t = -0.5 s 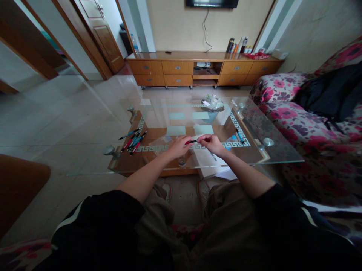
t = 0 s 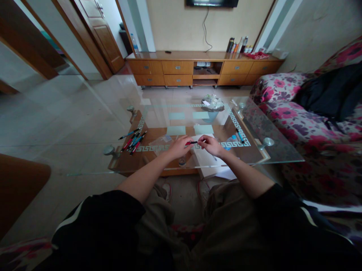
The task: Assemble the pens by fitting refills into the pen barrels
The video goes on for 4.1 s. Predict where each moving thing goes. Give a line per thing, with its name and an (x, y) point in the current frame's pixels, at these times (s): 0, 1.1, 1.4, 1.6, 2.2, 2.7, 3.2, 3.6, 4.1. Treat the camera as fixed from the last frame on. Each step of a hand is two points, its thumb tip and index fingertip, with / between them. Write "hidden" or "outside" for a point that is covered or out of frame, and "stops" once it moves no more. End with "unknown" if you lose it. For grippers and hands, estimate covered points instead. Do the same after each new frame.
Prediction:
red pen with black grip: (191, 142) (192, 143) (194, 141) (198, 143) (193, 136) (193, 134) (193, 134) (194, 135) (207, 130)
left hand: (193, 145)/(194, 144) (193, 144)/(193, 145) (194, 146)/(198, 140) (195, 153)/(201, 150) (197, 151)/(199, 136) (196, 150)/(199, 134) (195, 149)/(199, 138) (195, 149)/(200, 140) (194, 154)/(199, 134)
right hand: (198, 141)/(199, 145) (200, 137)/(199, 147) (202, 134)/(202, 143) (204, 132)/(204, 140) (201, 135)/(198, 141) (194, 145)/(194, 146) (193, 146)/(195, 149) (193, 147)/(195, 150) (209, 135)/(208, 135)

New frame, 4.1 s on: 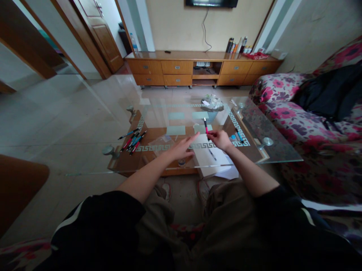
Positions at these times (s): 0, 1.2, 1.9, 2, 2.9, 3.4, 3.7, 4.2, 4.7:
red pen with black grip: (206, 129) hidden (242, 136) stops
blue pen barrel: hidden hidden hidden hidden (169, 132) (190, 141) (191, 142) (192, 140) (192, 138)
black pen grip sleeve: hidden hidden hidden hidden (176, 130) (196, 141) (196, 142) (196, 140) (196, 138)
left hand: (194, 154)/(199, 134) (175, 141)/(179, 135) (132, 139)/(127, 139) (132, 139)/(127, 140) (165, 137)/(162, 135) (186, 142)/(184, 142) (187, 145)/(189, 140) (188, 143)/(189, 140) (189, 142)/(188, 138)
right hand: (209, 135)/(208, 135) (244, 138)/(244, 137) (221, 133)/(221, 125) (221, 133)/(221, 124) (205, 137)/(204, 128) (198, 143)/(196, 141) (197, 139)/(198, 145) (198, 135)/(200, 146) (198, 133)/(202, 143)

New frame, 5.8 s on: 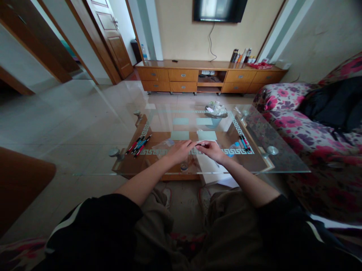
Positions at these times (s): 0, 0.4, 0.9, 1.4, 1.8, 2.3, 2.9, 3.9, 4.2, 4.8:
right hand: (198, 146)/(198, 149) (200, 141)/(200, 151) (199, 145)/(200, 152) (198, 151)/(199, 154) (199, 147)/(201, 153) (199, 148)/(200, 150) (207, 144)/(206, 144) (203, 142)/(202, 149) (198, 148)/(199, 153) (198, 149)/(199, 153)

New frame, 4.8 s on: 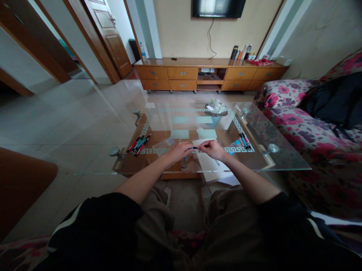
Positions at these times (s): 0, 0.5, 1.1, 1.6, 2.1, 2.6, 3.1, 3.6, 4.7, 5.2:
blue pen barrel: (192, 148) (192, 148) (192, 149) (192, 147) (193, 148) (193, 148) (188, 145) (185, 144) (189, 147) (190, 148)
black pen grip sleeve: (196, 148) (195, 148) (195, 149) (196, 147) (196, 148) (196, 148) (203, 144) (216, 137) (220, 142) (220, 142)
left hand: (194, 150)/(195, 150) (194, 150)/(194, 151) (194, 151)/(196, 152) (194, 150)/(195, 152) (193, 149)/(194, 151) (193, 150)/(193, 151) (189, 147)/(189, 149) (188, 146)/(187, 147) (193, 149)/(193, 148) (194, 150)/(195, 148)
right hand: (198, 147)/(199, 151) (198, 149)/(198, 149) (196, 148)/(197, 153) (197, 148)/(198, 152) (197, 146)/(198, 151) (197, 146)/(199, 153) (202, 148)/(204, 145) (219, 138)/(216, 135) (199, 142)/(199, 150) (197, 149)/(197, 147)

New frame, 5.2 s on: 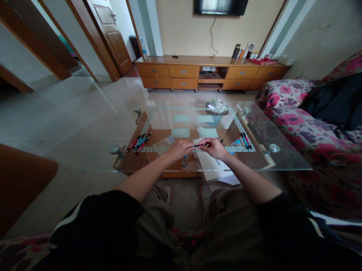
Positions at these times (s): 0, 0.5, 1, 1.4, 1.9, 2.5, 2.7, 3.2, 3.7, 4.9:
right hand: (198, 148)/(198, 146) (198, 150)/(199, 147) (200, 144)/(201, 142) (204, 139)/(203, 136) (218, 134)/(225, 131) (220, 150)/(220, 148) (220, 148)/(222, 146) (207, 139)/(208, 139) (205, 137)/(206, 139) (212, 143)/(211, 139)

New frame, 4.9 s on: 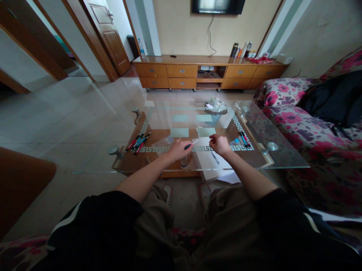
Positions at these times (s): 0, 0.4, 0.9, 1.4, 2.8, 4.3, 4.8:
blue pen barrel: (187, 147) (188, 146) (187, 147) (190, 147) (189, 145) (198, 148) (198, 148)
left hand: (193, 146)/(193, 148) (193, 146)/(194, 148) (193, 146)/(194, 148) (197, 148)/(196, 150) (186, 137)/(188, 140) (195, 145)/(195, 147) (183, 143)/(185, 143)
right hand: (211, 142)/(209, 139) (209, 145)/(209, 142) (210, 144)/(209, 139) (203, 137)/(202, 139) (190, 145)/(193, 151) (204, 142)/(208, 147) (227, 136)/(226, 137)

